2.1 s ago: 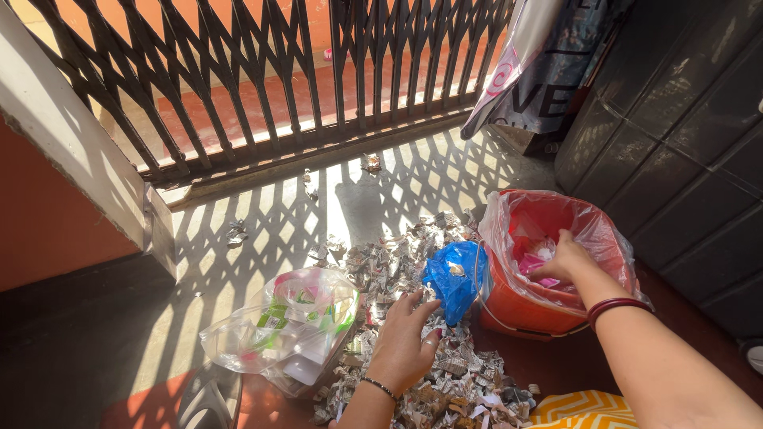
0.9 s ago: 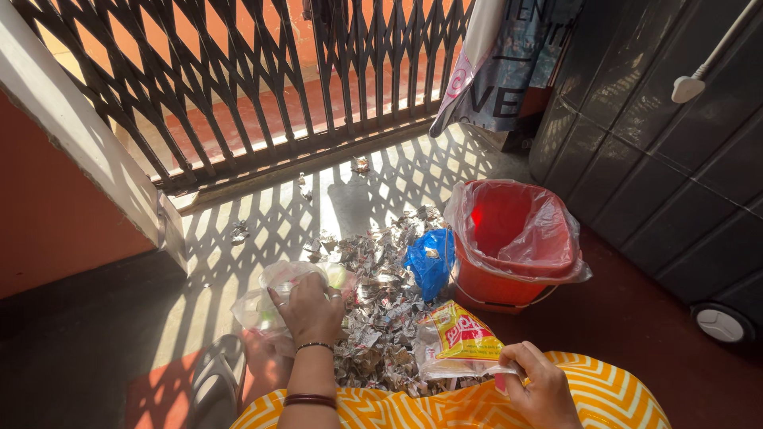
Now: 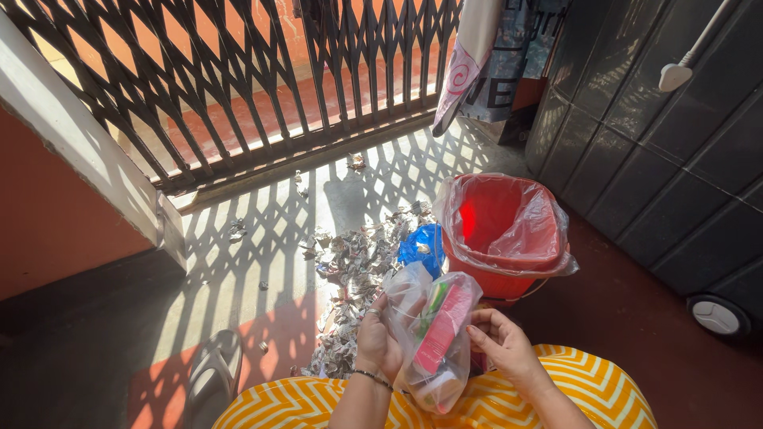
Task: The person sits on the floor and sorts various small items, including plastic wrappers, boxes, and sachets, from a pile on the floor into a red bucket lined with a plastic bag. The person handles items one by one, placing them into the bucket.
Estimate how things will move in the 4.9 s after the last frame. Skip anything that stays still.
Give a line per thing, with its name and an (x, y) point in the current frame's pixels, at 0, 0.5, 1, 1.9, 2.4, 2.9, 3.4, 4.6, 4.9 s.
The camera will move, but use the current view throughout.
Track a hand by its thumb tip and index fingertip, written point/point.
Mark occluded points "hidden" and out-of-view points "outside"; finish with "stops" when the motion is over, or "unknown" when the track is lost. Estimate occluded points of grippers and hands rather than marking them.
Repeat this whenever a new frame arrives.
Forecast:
clear plastic carry bag: (432, 334) (395, 329) (384, 322) (398, 283) (415, 264) (417, 245) (425, 271) (324, 290) (346, 287)
yellow and red snack packet: (470, 324) (479, 326) (487, 327) stops
grey flip-flop: (213, 379) (213, 355) (212, 332) (227, 320) stops
long pink carton: (441, 331) (422, 320) (418, 313) (314, 301) stops
left hand: (386, 293)/(409, 285) (269, 365)/(264, 326) (225, 357)/(233, 333) (389, 307)/(381, 279) (372, 241)/(376, 226) (337, 276)/(327, 263) (382, 294)/(395, 297) (311, 275)/(327, 284) (322, 281)/(346, 262)
right hand: (470, 329)/(467, 317) (441, 330)/(442, 309) (431, 321)/(436, 306) (451, 254)/(447, 244) (461, 252)/(475, 213) (468, 221)/(494, 183) (478, 228)/(492, 190) (393, 318)/(396, 311) (387, 309)/(392, 288)

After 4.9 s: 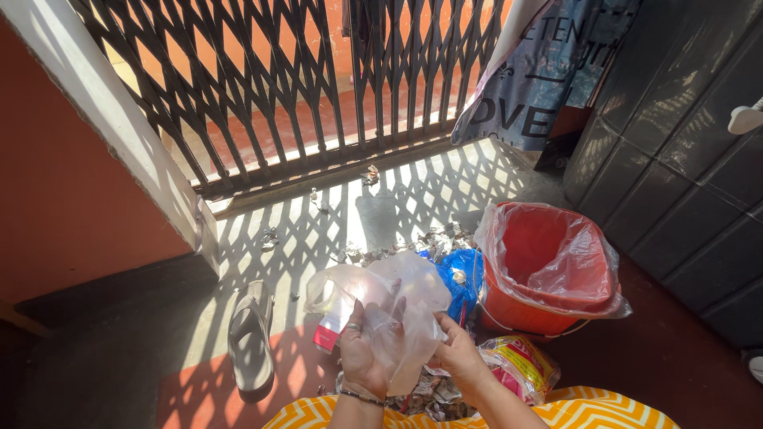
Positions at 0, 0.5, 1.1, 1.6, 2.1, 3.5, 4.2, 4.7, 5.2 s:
clear plastic carry bag: (381, 312) (437, 305) (417, 276) (520, 242) (581, 238) (534, 247) (537, 256) (563, 257) (558, 263)
left hand: (357, 303)/(382, 286) (373, 308)/(397, 308) (413, 294)/(427, 265) (559, 306)/(560, 252) (520, 236)/(536, 196) (553, 292)/(533, 279) (527, 287)/(525, 277) (562, 293)/(539, 235) (562, 280)/(556, 267)
right hand: (422, 338)/(425, 315) (491, 276)/(486, 249) (476, 365)/(540, 303) (640, 281)/(634, 258) (669, 264)/(659, 252) (563, 284)/(556, 248) (562, 281)/(551, 254) (622, 283)/(622, 252) (613, 314)/(623, 265)

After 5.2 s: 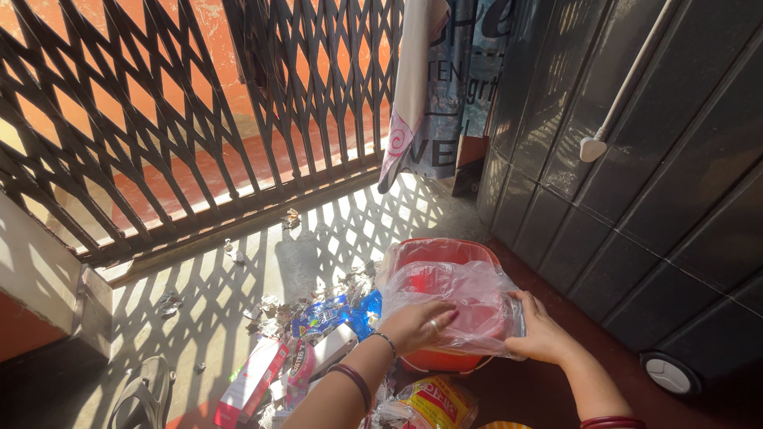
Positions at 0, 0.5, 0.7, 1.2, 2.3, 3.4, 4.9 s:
clear plastic carry bag: (453, 300) (457, 292) (454, 287) (445, 298) (434, 305) stops
yellow and red snack packet: (436, 405) (436, 405) (436, 405) (436, 405) (417, 426) outside (420, 311)
left hand: (452, 321)/(451, 305) (415, 312)/(427, 294) (408, 326)/(412, 260) (396, 297)/(395, 281) (365, 409)/(384, 393) outside/(398, 411) (429, 390)/(434, 330)
right hand: (509, 345)/(514, 292) (508, 295)/(499, 271) (510, 285)/(494, 254) (510, 299)/(505, 276) (453, 422)/(439, 411) outside/(382, 396) (436, 312)/(440, 323)

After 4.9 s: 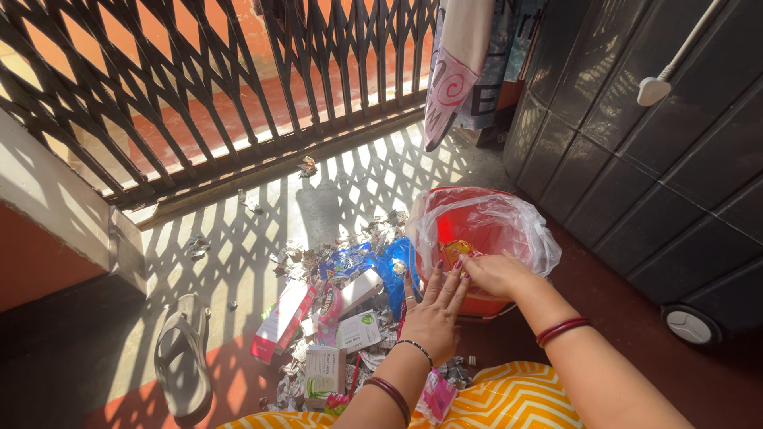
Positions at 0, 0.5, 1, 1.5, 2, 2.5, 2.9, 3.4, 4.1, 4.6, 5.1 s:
pink and white wrapper: (436, 396) (416, 390) (436, 352) (422, 351) (439, 344) (482, 242) (456, 249) (445, 265) (452, 267) stops
red pen: (402, 317) (402, 317) (402, 317) (402, 317) (402, 317) (402, 317) (402, 317) (402, 317) (402, 317) (392, 329) (371, 342)
left hand: (457, 331)/(465, 275) (436, 338)/(451, 280) (405, 356)/(408, 328) (416, 368)/(416, 356) (425, 353)/(433, 330) (483, 331)/(466, 278) (466, 367)/(465, 285) (469, 364)/(462, 285) (350, 368)/(354, 339) (368, 375)/(374, 362) (375, 349)/(346, 311)
right hand: (466, 259)/(468, 270) (421, 382)/(436, 355) (444, 358)/(441, 343) (424, 365)/(423, 340) (452, 345)/(446, 337) (495, 242)/(501, 235) (470, 257)/(460, 254) (452, 263)/(454, 268) (415, 375)/(411, 355) (394, 345)/(393, 339) (405, 367)/(404, 359)

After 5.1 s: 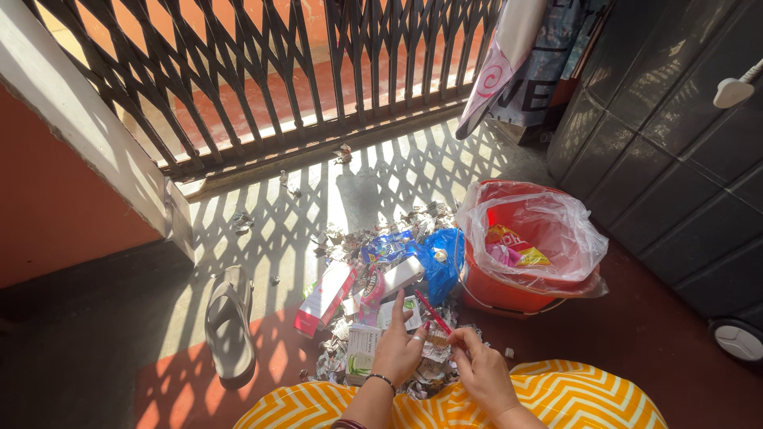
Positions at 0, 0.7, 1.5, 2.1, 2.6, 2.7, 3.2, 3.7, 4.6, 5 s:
red pen: (434, 315) (551, 275) (529, 242) hidden hidden hidden hidden hidden hidden hidden
white and green soap box: (362, 352) (362, 352) (362, 352) (362, 352) (362, 352) (362, 352) (376, 370) (388, 332) (533, 218) (505, 230)
clear pink toothbrush packaging: (371, 293) (371, 293) (371, 293) (371, 293) (371, 293) (371, 293) (367, 318) (359, 369) (370, 349) (370, 349)
left hand: (424, 328)/(397, 290) (448, 315)/(453, 297) (506, 338)/(515, 265) (498, 340)/(516, 266) (360, 319)/(336, 280) (355, 341)/(332, 311) (365, 344)/(361, 332) (383, 330)/(372, 320) (517, 320)/(510, 255) (496, 340)/(507, 266)
right hand: (454, 347)/(453, 340) (541, 279)/(547, 264) (523, 251)/(517, 243) (528, 239)/(527, 229) (398, 344)/(391, 317) (385, 358)/(380, 320) (376, 366)/(378, 331) (394, 331)/(399, 308) (539, 234)/(562, 221) (513, 251)/(512, 245)

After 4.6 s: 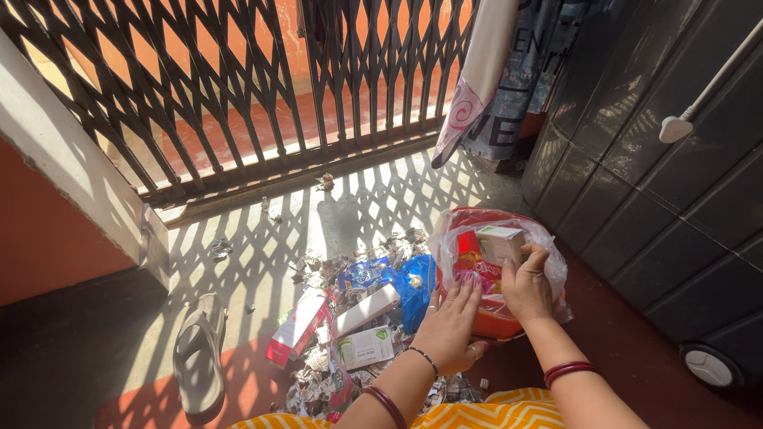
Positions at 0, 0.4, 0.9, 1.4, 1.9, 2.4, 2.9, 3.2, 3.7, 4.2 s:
white and green soap box: (501, 245) (475, 257) (474, 265) stops
red toothbrush: hidden hidden hidden (372, 395) (374, 409) (386, 374) (448, 279) (508, 267) hidden hidden
left hand: (484, 348)/(476, 282) (465, 369)/(474, 293) (467, 378)/(472, 294) (395, 352)/(395, 314) (349, 404)/(359, 390) (377, 391)/(376, 388) (395, 346)/(381, 302) (476, 358)/(481, 293) (492, 354)/(482, 284) (484, 359)/(483, 289)
right hand: (506, 260)/(527, 248) (482, 277)/(482, 271) (477, 283)/(474, 278) (459, 303)/(457, 293) (390, 402)/(379, 393) (400, 364)/(394, 355) (486, 293)/(491, 287) (532, 274)/(538, 276) (525, 273)/(519, 259) (514, 281)/(515, 255)

